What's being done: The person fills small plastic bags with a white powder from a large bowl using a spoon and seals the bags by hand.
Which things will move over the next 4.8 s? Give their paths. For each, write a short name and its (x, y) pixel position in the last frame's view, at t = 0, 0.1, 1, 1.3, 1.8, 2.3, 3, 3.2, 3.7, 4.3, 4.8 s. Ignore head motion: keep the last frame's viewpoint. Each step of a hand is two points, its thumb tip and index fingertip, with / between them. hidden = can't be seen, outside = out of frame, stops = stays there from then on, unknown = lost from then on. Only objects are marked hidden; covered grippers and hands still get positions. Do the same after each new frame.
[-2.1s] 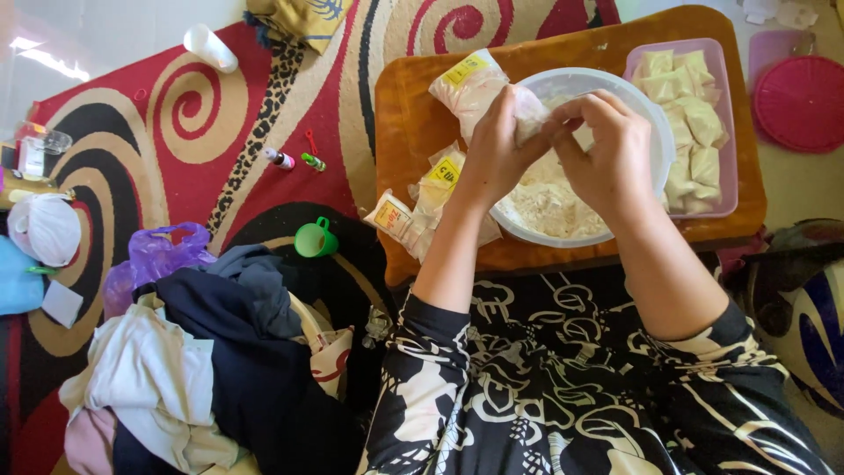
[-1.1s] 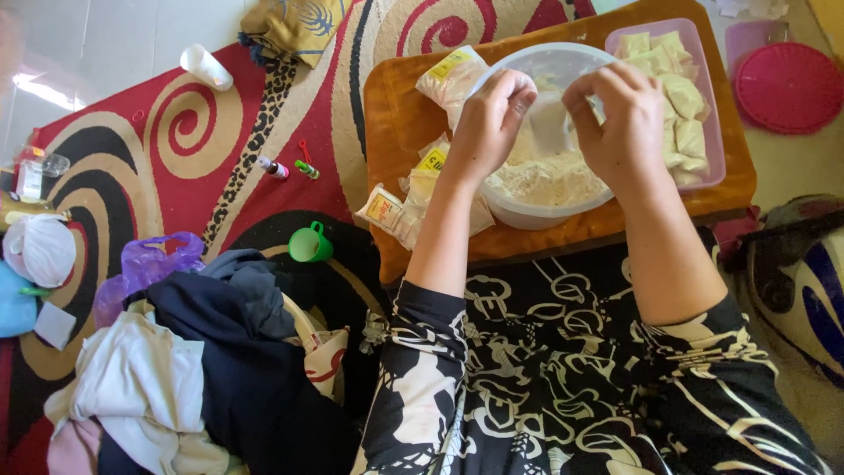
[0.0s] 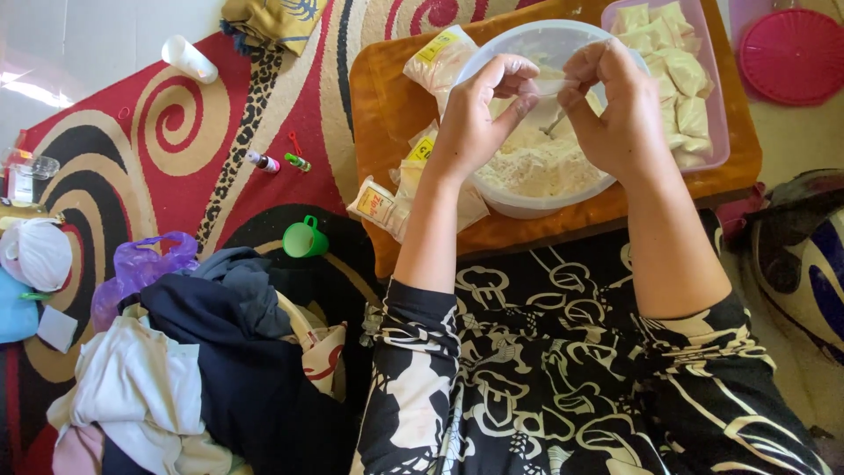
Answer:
small powder-filled zip bag: (541, 108) (540, 109) (541, 119) (542, 114) (650, 71) (679, 94) hidden hidden hidden hidden hidden
small clear zip bag with red seal: (472, 207) (472, 207) (472, 207) (472, 207) (472, 207) (472, 207) (472, 207) (472, 207) (472, 207) (459, 199) (458, 196)
left hand: (540, 101)/(536, 74) (540, 100)/(537, 75) (540, 111)/(513, 96) (532, 97)/(499, 84) (519, 80)/(501, 72) (522, 82)/(509, 74) (516, 84)/(505, 77) (511, 86)/(500, 75) (412, 107)/(404, 85) (454, 208)/(451, 185) (436, 204)/(444, 179)
right hand: (566, 94)/(573, 70) (555, 99)/(564, 68) (558, 106)/(564, 93) (574, 87)/(588, 67) (702, 54)/(710, 29) (705, 137)/(684, 124) (625, 110)/(663, 61) (698, 77)/(701, 56) (527, 136)/(532, 113) (523, 132)/(535, 118) (517, 136)/(530, 113)

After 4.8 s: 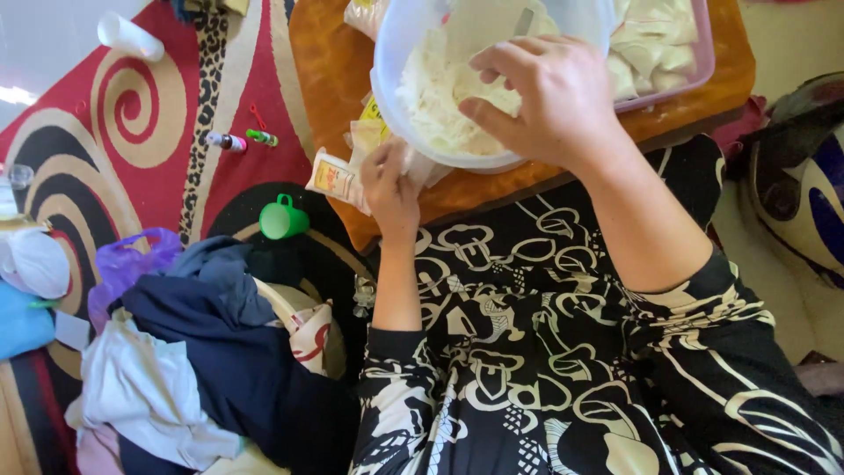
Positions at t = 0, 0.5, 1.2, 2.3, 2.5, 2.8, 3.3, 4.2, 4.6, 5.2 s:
small clear zip bag with red seal: (419, 165) (425, 86) (472, 46) (467, 67) (469, 67) (466, 75) (466, 84) (455, 41) (440, 43) (480, 20)
left hand: (401, 172)/(403, 145) (402, 71)/(386, 56) (458, 15)/(461, 19) (466, 37)/(458, 12) (466, 36)/(455, 11) (463, 37)/(457, 17) (471, 40)/(466, 14) (475, 53)/(459, 75) (463, 40)/(440, 46) (436, 23)/outside
right hand: (467, 94)/(479, 61) (482, 72)/(500, 46) (500, 8)/(495, 1) (503, 39)/outside (503, 41)/(521, 21) (502, 46)/(512, 24) (485, 71)/(493, 43) (513, 75)/(486, 31) (509, 71)/(484, 46) (555, 55)/(522, 30)

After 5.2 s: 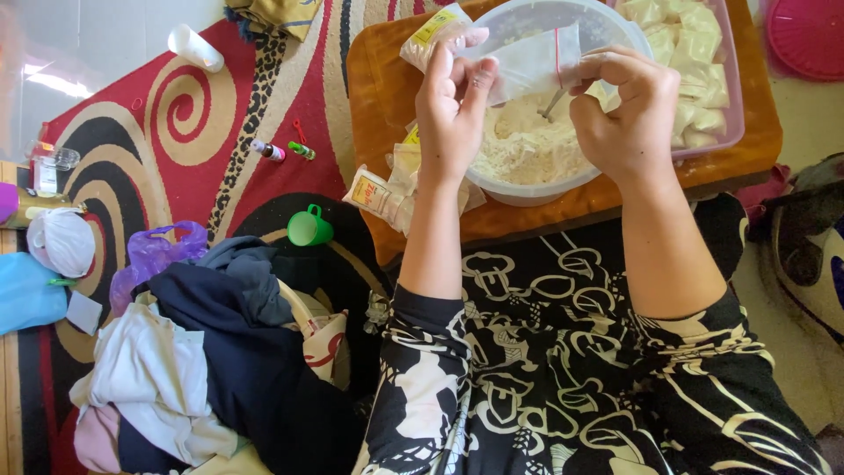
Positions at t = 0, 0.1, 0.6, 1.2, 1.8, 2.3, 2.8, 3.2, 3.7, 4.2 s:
small clear zip bag with red seal: (534, 63) (532, 60) (521, 80) (523, 86) (526, 93) (525, 95) (527, 97) (532, 97) (499, 70) (489, 65)
long metal spoon: (554, 102) (554, 102) hidden hidden hidden hidden hidden hidden (570, 88) hidden
left hand: (496, 64)/(484, 35) (488, 59)/(477, 25) (551, 106)/(534, 44) (546, 104)/(534, 61) (537, 110)/(523, 87) (542, 119)/(523, 87) (552, 114)/(536, 58) (560, 113)/(537, 73) (533, 67)/(506, 47) (532, 59)/(501, 48)
right hand: (586, 100)/(562, 78) (585, 100)/(564, 77) (569, 118)/(532, 99) (560, 127)/(532, 96) (566, 125)/(527, 92) (557, 116)/(542, 108) (551, 97)/(553, 99) (568, 90)/(551, 85) (581, 81)/(592, 60) (540, 99)/(555, 115)

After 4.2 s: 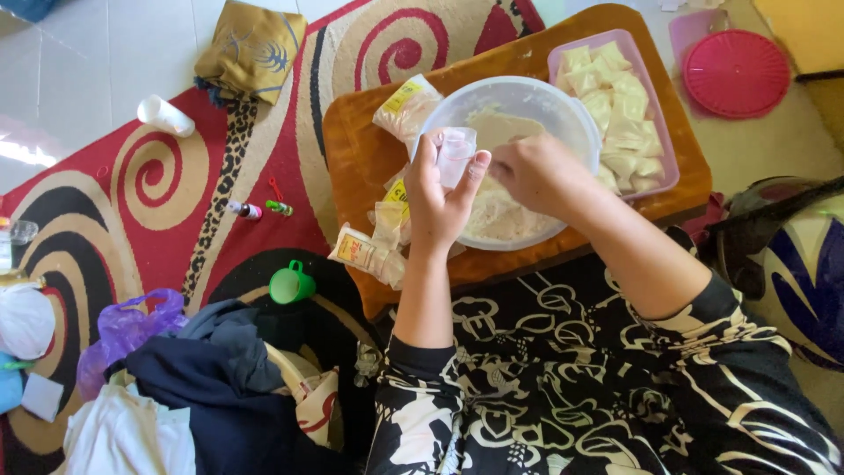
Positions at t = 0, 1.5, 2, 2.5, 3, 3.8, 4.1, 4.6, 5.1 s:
small clear zip bag with red seal: (455, 156) (486, 156) (492, 161) (494, 157) (471, 143) (469, 149) (460, 158) (471, 152) (483, 155)
long metal spoon: hidden (591, 102) (606, 98) (552, 136) (593, 118) (523, 117) (579, 101) (599, 96) (603, 105)
left hand: (492, 154)/(464, 140) (508, 163)/(483, 140) (507, 169)/(479, 149) (509, 166)/(485, 149) (497, 153)/(467, 128) (504, 167)/(466, 130) (488, 165)/(465, 133) (501, 158)/(477, 140) (500, 158)/(473, 148)
right hand: (500, 165)/(514, 179) (639, 65)/(640, 69) (679, 57)/(669, 55) (590, 111)/(583, 121) (694, 124)/(666, 137) (544, 85)/(540, 91) (630, 67)/(626, 71) (662, 67)/(654, 66) (700, 67)/(675, 71)

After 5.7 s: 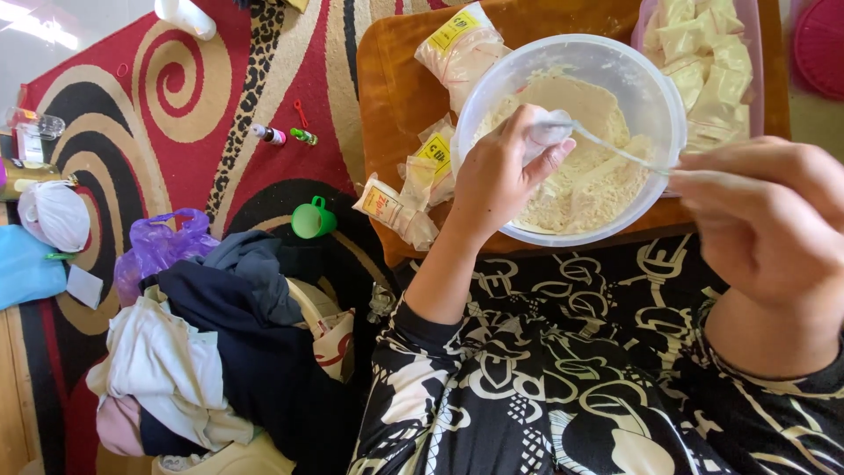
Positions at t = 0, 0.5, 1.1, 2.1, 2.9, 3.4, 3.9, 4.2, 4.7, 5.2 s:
small clear zip bag with red seal: (546, 135) (495, 123) (514, 129) (545, 142) (516, 127) (501, 120) (516, 130) (535, 132) (532, 133) (495, 119)
long metal spoon: (622, 154) (566, 119) (637, 88) (693, 88) (679, 93) (547, 141) (656, 77) (691, 71) (604, 143) (664, 76)
left hand: (570, 146)/(550, 125) (535, 132)/(515, 100) (550, 137)/(530, 112) (565, 156)/(535, 132) (547, 136)/(535, 112) (538, 128)/(519, 107) (554, 137)/(524, 109) (560, 147)/(538, 104) (557, 144)/(538, 85) (517, 120)/(482, 70)
right hand: (679, 173)/(682, 181) (590, 93)/(583, 94) (695, 43)/(690, 55) outside/(808, 49) (786, 120)/(763, 108) (557, 123)/(560, 118) (716, 37)/(723, 43) (826, 48)/(802, 39) (640, 145)/(651, 155) (719, 64)/(724, 61)

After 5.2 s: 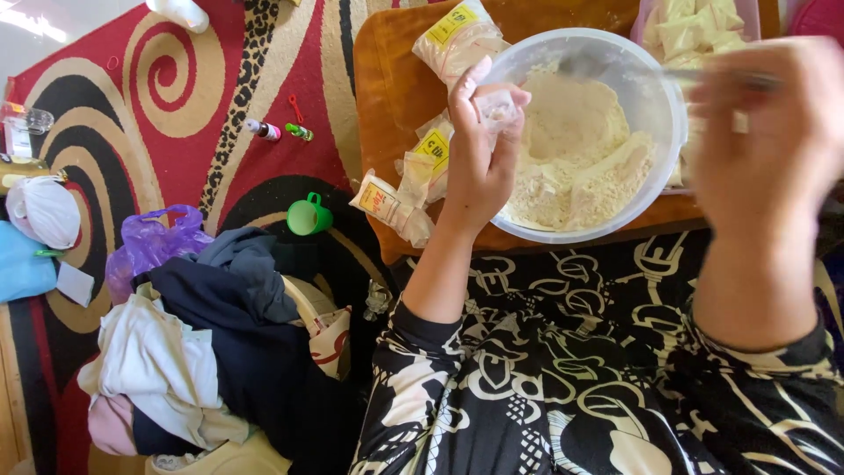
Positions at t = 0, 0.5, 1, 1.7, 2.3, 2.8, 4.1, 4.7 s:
small clear zip bag with red seal: (496, 115) (508, 112) (516, 120) (549, 134) (552, 133) (514, 117) (527, 126) (537, 133)
long metal spoon: (666, 73) (560, 115) (664, 78) (712, 66) (610, 138) (704, 77) (680, 76) (717, 71)
left hand: (518, 116)/(484, 65) (535, 123)/(498, 58) (557, 142)/(536, 96) (581, 153)/(539, 129) (579, 149)/(548, 134) (543, 122)/(526, 86) (565, 142)/(534, 86) (569, 145)/(536, 83)
right hand: (721, 61)/(727, 57) (579, 97)/(572, 97) (728, 45)/(737, 50) (813, 30)/(813, 28) (658, 129)/(660, 132) (782, 74)/(782, 69) (772, 25)/(770, 36) (826, 36)/(812, 34)

